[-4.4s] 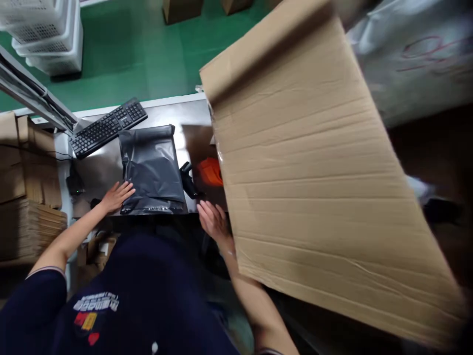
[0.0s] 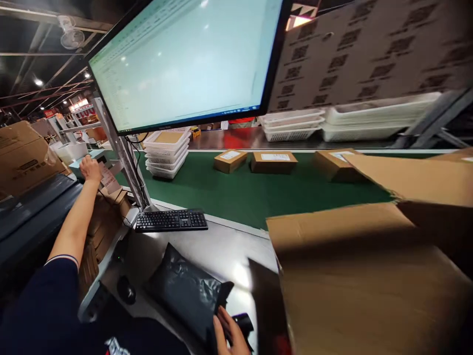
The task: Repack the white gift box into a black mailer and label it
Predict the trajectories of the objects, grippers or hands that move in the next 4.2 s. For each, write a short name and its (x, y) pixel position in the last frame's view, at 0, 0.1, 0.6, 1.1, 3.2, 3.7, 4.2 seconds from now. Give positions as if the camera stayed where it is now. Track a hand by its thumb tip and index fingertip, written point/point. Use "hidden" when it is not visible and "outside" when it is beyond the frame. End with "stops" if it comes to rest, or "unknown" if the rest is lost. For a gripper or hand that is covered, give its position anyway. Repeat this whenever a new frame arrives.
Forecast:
black poly mailer: (188, 293) (188, 290) (187, 276) (183, 278) hidden hidden hidden
white shipping label: (107, 178) (106, 178) (155, 207) (175, 296) hidden hidden hidden
left hand: (94, 163)/(96, 162) (94, 162)/(95, 162) (143, 218)/(141, 220) (157, 274)/(161, 279) unknown
right hand: (215, 319)/(217, 307) (215, 319)/(216, 307) (201, 305)/(205, 293) (187, 303)/(188, 307) unknown

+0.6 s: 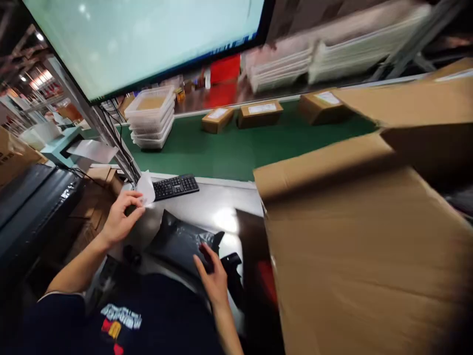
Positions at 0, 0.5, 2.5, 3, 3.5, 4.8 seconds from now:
white shipping label: (146, 188) (176, 264) hidden hidden hidden hidden
left hand: (133, 201)/(132, 203) (156, 250)/(161, 253) unknown
right hand: (199, 267)/(201, 256) (186, 268)/(188, 271) unknown

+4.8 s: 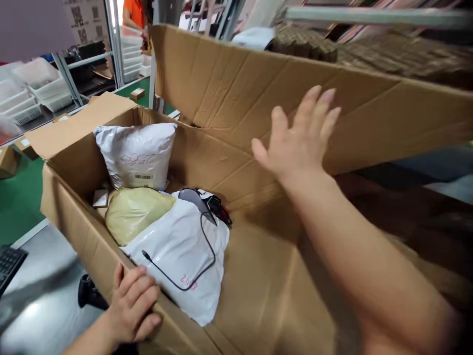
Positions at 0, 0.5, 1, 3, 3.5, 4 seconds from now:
large cardboard box: (200, 217) (189, 201) (184, 196) (142, 188) (133, 184) (117, 180)
large white poly bag with red writing: (137, 155) (137, 155) (137, 155) hidden hidden (156, 158)
right hand: (258, 139)/(279, 105) (181, 136)/(196, 120) (102, 201)/(101, 198) unknown

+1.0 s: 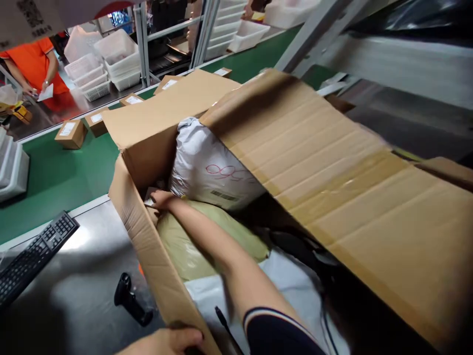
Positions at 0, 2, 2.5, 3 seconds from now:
large cardboard box: (259, 227) (228, 217) (223, 213) (216, 213)
large white poly bag with red writing: (214, 170) hidden hidden (394, 230)
left hand: outside (175, 295)/(186, 286) (179, 294)/(186, 286) (237, 313)/(208, 239)

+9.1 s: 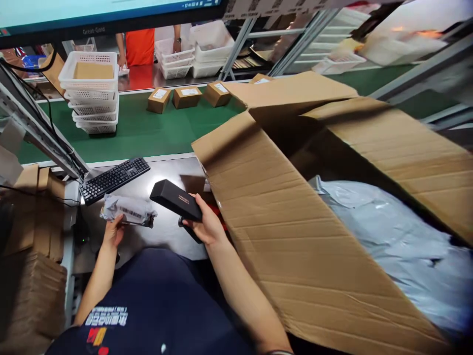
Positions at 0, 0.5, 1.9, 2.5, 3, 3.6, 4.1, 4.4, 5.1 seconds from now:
small grey mailer with barcode: (129, 210) (138, 215) (137, 232) (141, 241) stops
slim black product box: (176, 200) (173, 211) hidden (144, 231) (152, 223) (148, 224) (150, 217) (152, 219) (157, 218)
left hand: (123, 213)/(118, 207) (128, 210)/(115, 207) (120, 229)/(128, 223) (131, 239)/(126, 229) (143, 227)/(136, 208) (137, 232)/(131, 209) (140, 213)/(144, 207) (136, 205)/(145, 211) (163, 234)/(143, 202)
right hand: (193, 193)/(185, 196) (192, 204)/(185, 206) unknown

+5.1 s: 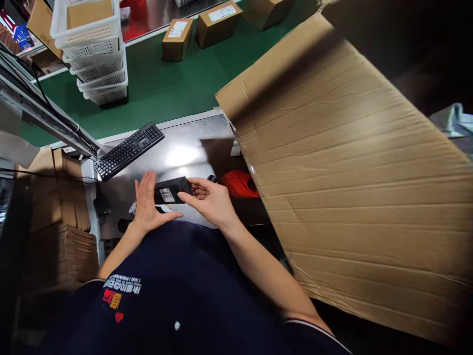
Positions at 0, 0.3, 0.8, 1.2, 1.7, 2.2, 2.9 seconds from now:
slim black product box: (170, 191) (172, 200) (173, 204) (176, 208) (167, 204) (163, 207) (171, 200)
left hand: (179, 207)/(155, 175) (177, 206)/(174, 189) (173, 208)/(180, 194) (175, 214)/(183, 198) (166, 213)/(164, 192) (166, 216)/(163, 192) (168, 207)/(169, 189)
right hand: (176, 194)/(179, 182) (179, 202)/(177, 189) (180, 210)/(178, 190) (186, 215)/(177, 199) (196, 211)/(176, 201) (180, 219)/(176, 227) (187, 209)/(176, 192)

